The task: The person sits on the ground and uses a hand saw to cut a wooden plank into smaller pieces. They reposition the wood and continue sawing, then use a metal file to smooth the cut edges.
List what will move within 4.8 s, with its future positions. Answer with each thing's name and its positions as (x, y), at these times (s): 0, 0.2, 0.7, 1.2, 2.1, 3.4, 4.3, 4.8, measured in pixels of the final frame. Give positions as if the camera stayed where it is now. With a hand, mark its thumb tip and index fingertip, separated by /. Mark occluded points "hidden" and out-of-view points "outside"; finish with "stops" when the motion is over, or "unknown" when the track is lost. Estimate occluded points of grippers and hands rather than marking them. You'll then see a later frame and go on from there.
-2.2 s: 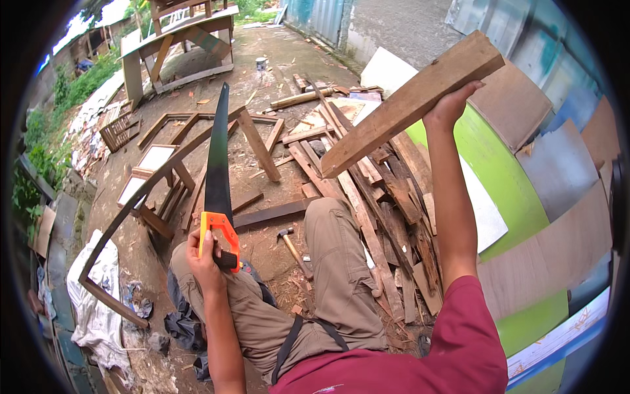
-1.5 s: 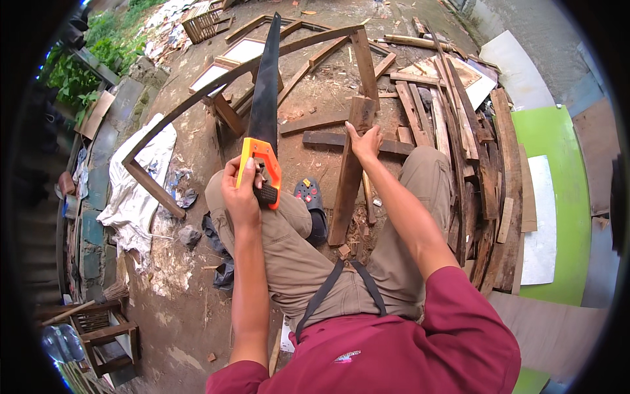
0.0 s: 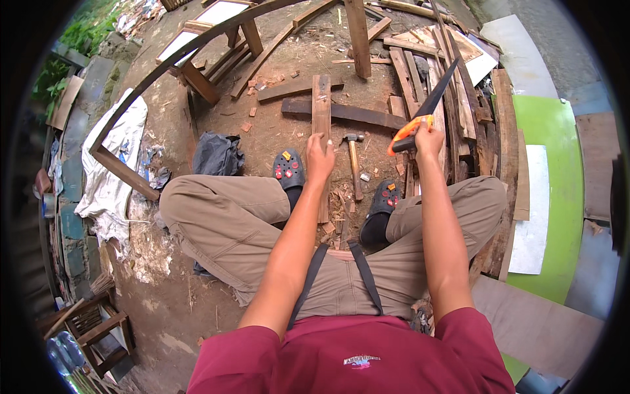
hand saw with orange handle: (424, 113) (454, 135) (433, 158) stops
dark wooden plank with white streak: (345, 112) (345, 112) (345, 112) (347, 115) (347, 57) (364, 115) stops
left hand: (330, 143)/(322, 133) (316, 170)/(299, 161) (333, 175)/(310, 161) (342, 158)/(314, 151) (336, 152)/(313, 147) (303, 160)/(295, 157) (301, 125)/(297, 131) (302, 128)/(304, 133)
right hand: (419, 118)/(416, 128) (437, 160)/(442, 164) (384, 143)/(393, 129) (364, 133)/(368, 111) (380, 89)/(386, 68) (334, 175)/(344, 168) (317, 182)/(341, 158) (312, 182)/(332, 160)

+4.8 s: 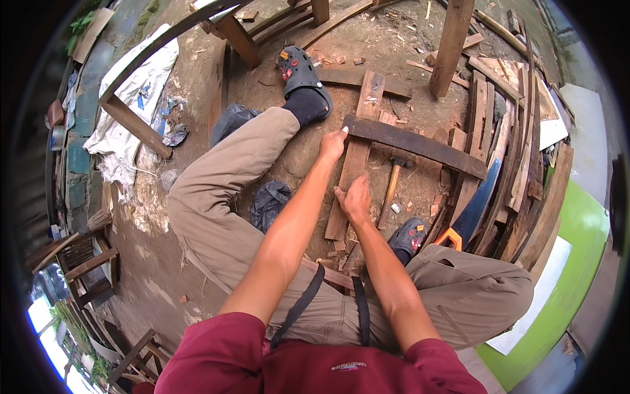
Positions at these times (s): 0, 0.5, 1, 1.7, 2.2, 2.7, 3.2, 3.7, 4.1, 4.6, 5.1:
hand saw with orange handle: (469, 217) (469, 217) (475, 212) (467, 219) (494, 199) (509, 239) (513, 309) (486, 284) (484, 275) (484, 264) (486, 248)
left hand: (346, 127)/(347, 132) (345, 134)/(345, 137) (343, 156)/(339, 144) (350, 181)/(347, 169) (364, 159)/(361, 148) (432, 206)/(430, 194) (424, 193)/(423, 166) (409, 159)/(420, 131) (400, 146)/(408, 130) (417, 161)/(425, 136) (423, 166)/(436, 148)
right hand: (337, 190)/(367, 173) (362, 189)/(373, 175) (452, 207)/(458, 206) (438, 224)/(441, 222) (484, 192)/(472, 195) (515, 218)/(504, 220) (518, 308)/(506, 306) (470, 290)/(462, 291) (466, 283)/(458, 282) (464, 277)/(455, 279) (461, 277)/(455, 277)

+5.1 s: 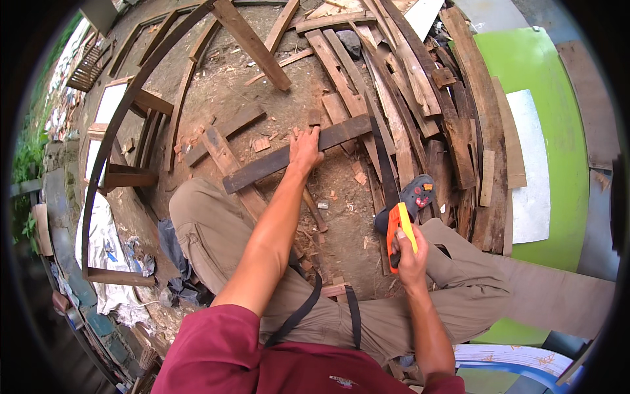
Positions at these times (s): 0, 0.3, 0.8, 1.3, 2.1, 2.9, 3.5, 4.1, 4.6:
hand saw with orange handle: (391, 192) (374, 179) (365, 182) (371, 189) (350, 148) (353, 142) (356, 163) (376, 200) (371, 188)
left hand: (317, 154)/(316, 130) (316, 156)/(312, 131) (313, 158)/(311, 134) (310, 160)/(308, 139) (313, 164)/(309, 144) (316, 159)/(314, 139) (313, 162)/(307, 142) (315, 164)/(310, 140) (312, 158)/(309, 137)
right hand: (400, 230)/(396, 233) (380, 207)/(377, 213) (371, 221)/(377, 217) (389, 230)/(395, 223) (364, 175)/(371, 181) (368, 164)/(373, 174) (368, 195)/(375, 199) (391, 232)/(395, 234) (382, 214)/(388, 218)

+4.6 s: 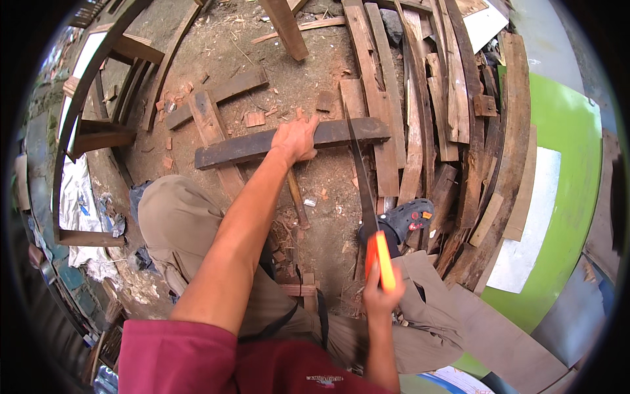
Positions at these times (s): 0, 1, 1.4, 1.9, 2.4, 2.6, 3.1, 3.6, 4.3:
hand saw with orange handle: (369, 212) (364, 212) (361, 215) (362, 223) (358, 180) (364, 239) (364, 206) (360, 179) (358, 213)
left hand: (309, 147)/(311, 120) (310, 143)/(310, 127) (309, 140)/(313, 124) (333, 149)/(317, 132) (331, 156)/(313, 142) (332, 156)/(315, 141) (333, 159)/(316, 147) (334, 157)/(315, 146) (330, 154)/(312, 140)
right hand: (374, 245)/(378, 251) (367, 256)/(372, 262) (359, 266)/(362, 267) (355, 269)/(354, 274) (353, 219)/(352, 231) (362, 287)/(360, 290) (364, 254)/(362, 258) (359, 222)/(358, 228) (352, 264)/(350, 269)

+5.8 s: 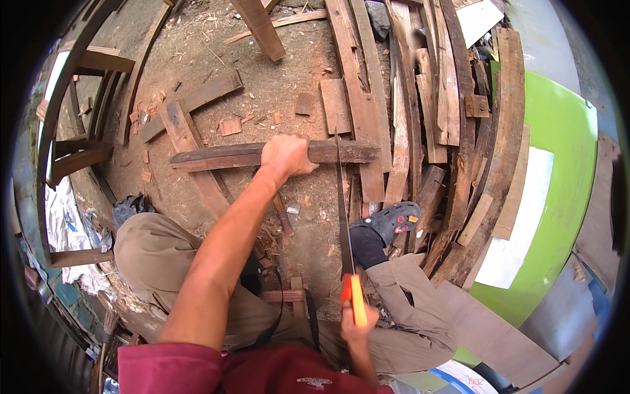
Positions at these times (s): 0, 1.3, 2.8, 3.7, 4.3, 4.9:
hand saw with orange handle: (346, 251) (338, 147) (326, 161) (332, 136) (326, 187) (338, 225)
dark wooden plank with white streak: (276, 154) (270, 123) (261, 132) stops
left hand: (315, 167)/(298, 150) (311, 127)/(287, 114) (294, 110)/(274, 123) (287, 108)/(276, 118) stops
right hand: (349, 301)/(344, 305) (336, 199)/(336, 198) (312, 205)/(316, 207) (336, 180)/(333, 190) (323, 240)/(324, 244) (338, 278)/(336, 272)

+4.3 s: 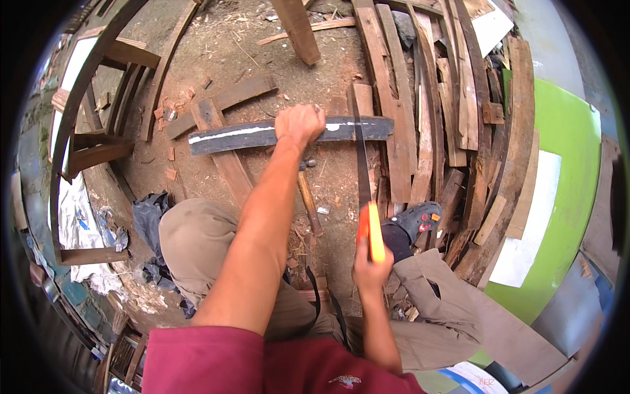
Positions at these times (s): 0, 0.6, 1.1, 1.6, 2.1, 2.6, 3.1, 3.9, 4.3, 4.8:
hand saw with orange handle: (364, 187) (374, 224) (371, 211) (369, 173) (371, 160) (367, 147) (368, 159) (401, 260) (403, 270) (394, 283)
dark wooden plank with white streak: (291, 131) (295, 132) (296, 139) (293, 134) (298, 134) (294, 113) (299, 117) (311, 142) (306, 135) (319, 140)
left hand: (319, 110)/(308, 119) (322, 110)/(310, 120) (322, 116)/(309, 127) (322, 118)/(310, 128) (328, 114)/(312, 123) (318, 90)/(303, 100) (322, 97)/(307, 107) (328, 149)/(328, 116) (308, 150)/(312, 117) (346, 147)/(328, 122)
right hand: (361, 238)/(361, 242) (374, 274)/(372, 268) (374, 261)/(369, 258) (374, 223)/(369, 231) (370, 204)/(366, 214) (366, 196)/(367, 202) (367, 204)/(366, 202) (384, 294)/(380, 302) (382, 298)/(376, 301) (374, 310)/(372, 308)

